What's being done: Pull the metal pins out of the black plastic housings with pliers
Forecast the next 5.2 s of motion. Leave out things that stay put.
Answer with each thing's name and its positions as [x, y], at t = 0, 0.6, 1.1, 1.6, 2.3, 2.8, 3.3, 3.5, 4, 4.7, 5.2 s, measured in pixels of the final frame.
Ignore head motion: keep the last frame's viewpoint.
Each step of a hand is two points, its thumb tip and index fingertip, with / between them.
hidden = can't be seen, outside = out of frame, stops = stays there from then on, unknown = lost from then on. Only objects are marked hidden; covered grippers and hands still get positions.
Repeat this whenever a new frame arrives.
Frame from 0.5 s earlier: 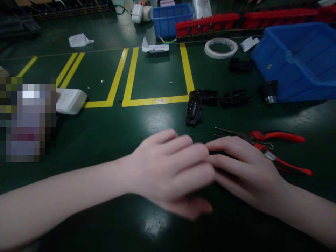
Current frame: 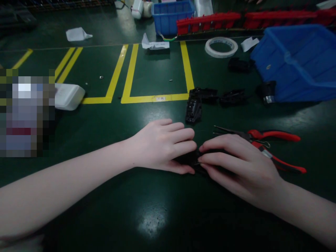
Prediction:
black plastic housing: [193, 160] [192, 160] [191, 161] [192, 161] [194, 161] [191, 162] [192, 161] [191, 162] [188, 161] [199, 160] [205, 159]
red-handled needle-nose pliers: [254, 139] [254, 139] [254, 139] [254, 139] [254, 139] [254, 139] [254, 139] [254, 139] [254, 139] [253, 144] [247, 136]
left hand: [197, 170]/[189, 149] [197, 175]/[188, 149] [197, 177]/[188, 150] [191, 175]/[189, 150] [191, 180]/[187, 153] [191, 180]/[188, 154] [191, 180]/[190, 154] [191, 180]/[190, 154] [192, 180]/[188, 154] [192, 171]/[198, 143] [191, 163]/[201, 153]
right hand: [207, 164]/[200, 163] [203, 166]/[199, 167] [205, 164]/[201, 167] [208, 164]/[203, 166] [208, 163]/[204, 167] [203, 162]/[199, 166] [203, 163]/[201, 164] [202, 164]/[199, 166] [196, 164]/[197, 167] [237, 156]/[239, 133] [242, 150]/[244, 125]

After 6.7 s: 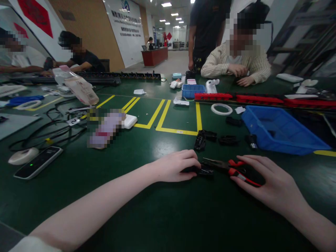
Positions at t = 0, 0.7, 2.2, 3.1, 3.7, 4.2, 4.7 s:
black plastic housing: [203, 170] [195, 170] [196, 173] [197, 176] [196, 176] [195, 180] [195, 183]
red-handled needle-nose pliers: [233, 167] [234, 176] [232, 185] [232, 186] [232, 187] [231, 186] [229, 189]
left hand: [194, 177]/[200, 169] [195, 179]/[195, 174] [198, 187]/[201, 170] [197, 187]/[201, 172] [199, 200]/[196, 167] [199, 201]/[209, 170] [200, 210]/[206, 172]
right hand: [235, 177]/[236, 158] [239, 182]/[238, 162] [239, 193]/[235, 174] [237, 195]/[235, 178] [236, 197]/[235, 180] [237, 198]/[235, 179] [234, 199]/[232, 182]

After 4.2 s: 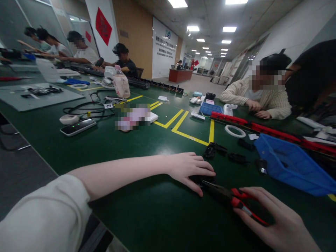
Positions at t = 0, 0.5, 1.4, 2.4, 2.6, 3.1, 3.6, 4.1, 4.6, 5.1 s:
left hand: [202, 199]/[216, 176] [202, 209]/[213, 178] [200, 207]/[211, 180] [202, 205]/[219, 170] [201, 196]/[210, 175] [200, 191]/[213, 180] [201, 190]/[212, 180] [201, 190]/[210, 181] stops
right hand: [239, 212]/[241, 193] [236, 212]/[236, 194] [236, 210]/[235, 191] [236, 212]/[236, 193] [237, 210]/[237, 192] [238, 210]/[239, 191] [238, 207]/[238, 191] [237, 209]/[238, 191] [236, 206]/[238, 190] [234, 204]/[238, 189]

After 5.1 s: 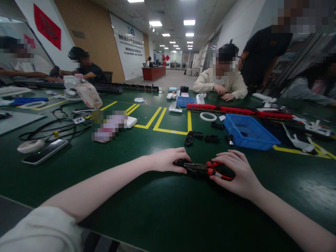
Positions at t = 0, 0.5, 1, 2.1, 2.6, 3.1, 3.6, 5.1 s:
black plastic housing: [186, 165] [187, 165] [187, 165] [185, 165] [186, 165] [186, 165] [185, 164] [187, 173]
red-handled needle-nose pliers: [210, 169] [209, 169] [209, 169] [209, 168] [208, 170] [210, 169] [209, 169] [213, 175]
left hand: [186, 174]/[190, 164] [186, 174]/[190, 164] [186, 174]/[191, 164] [187, 174]/[190, 165] [187, 174]/[190, 165] [187, 174]/[190, 164] [187, 174]/[190, 164] [190, 186]/[183, 172]
right hand: [213, 175]/[213, 163] [212, 176]/[212, 164] [212, 175]/[212, 163] [212, 174]/[212, 163] [212, 175]/[212, 163] [214, 174]/[213, 163] [213, 175]/[213, 164] [215, 182]/[213, 168]

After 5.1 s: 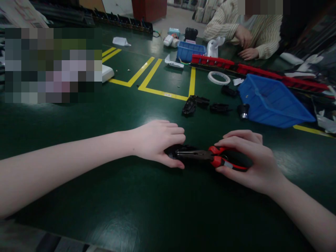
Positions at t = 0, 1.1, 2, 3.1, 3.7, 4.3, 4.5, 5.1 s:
black plastic housing: [180, 152] [181, 155] [182, 155] [189, 152] stops
red-handled needle-nose pliers: [215, 156] [222, 159] [224, 162] [226, 154] stops
left hand: [182, 168]/[174, 149] [183, 170]/[178, 148] [187, 167]/[178, 147] [196, 146]/[188, 135] [191, 139]/[198, 132] [188, 135]/[197, 133] [190, 139]/[198, 133] [190, 151]/[196, 139]
right hand: [216, 164]/[217, 148] [226, 167]/[226, 148] [229, 173]/[227, 149] [224, 159]/[218, 149] stops

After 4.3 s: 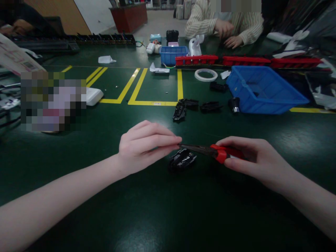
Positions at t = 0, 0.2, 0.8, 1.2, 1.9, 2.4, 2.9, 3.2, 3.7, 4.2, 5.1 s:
black plastic housing: [182, 160] [182, 160] [182, 160] [180, 160] [175, 159] [177, 159] [173, 159] [177, 161] [178, 161] [176, 159] [176, 157]
red-handled needle-nose pliers: [219, 153] [219, 153] [218, 155] [217, 154] [216, 156] [214, 158] [212, 158] [213, 156] [214, 157] [217, 157] [218, 157]
left hand: [176, 146]/[183, 144] [178, 150]/[184, 143] [181, 161]/[184, 149] [183, 177]/[181, 147] [178, 167]/[182, 151] [179, 167]/[182, 152] [175, 170]/[185, 149] [172, 162]/[184, 158] [170, 161]/[186, 160] [173, 162]/[187, 149] [176, 165]/[187, 152]
right hand: [216, 159]/[212, 149] [217, 159]/[212, 149] [216, 161]/[212, 150] [217, 164]/[215, 148] [218, 165]/[217, 148] [216, 166]/[215, 148] [216, 165]/[214, 149] [215, 165]/[214, 148] [217, 165]/[215, 149] stops

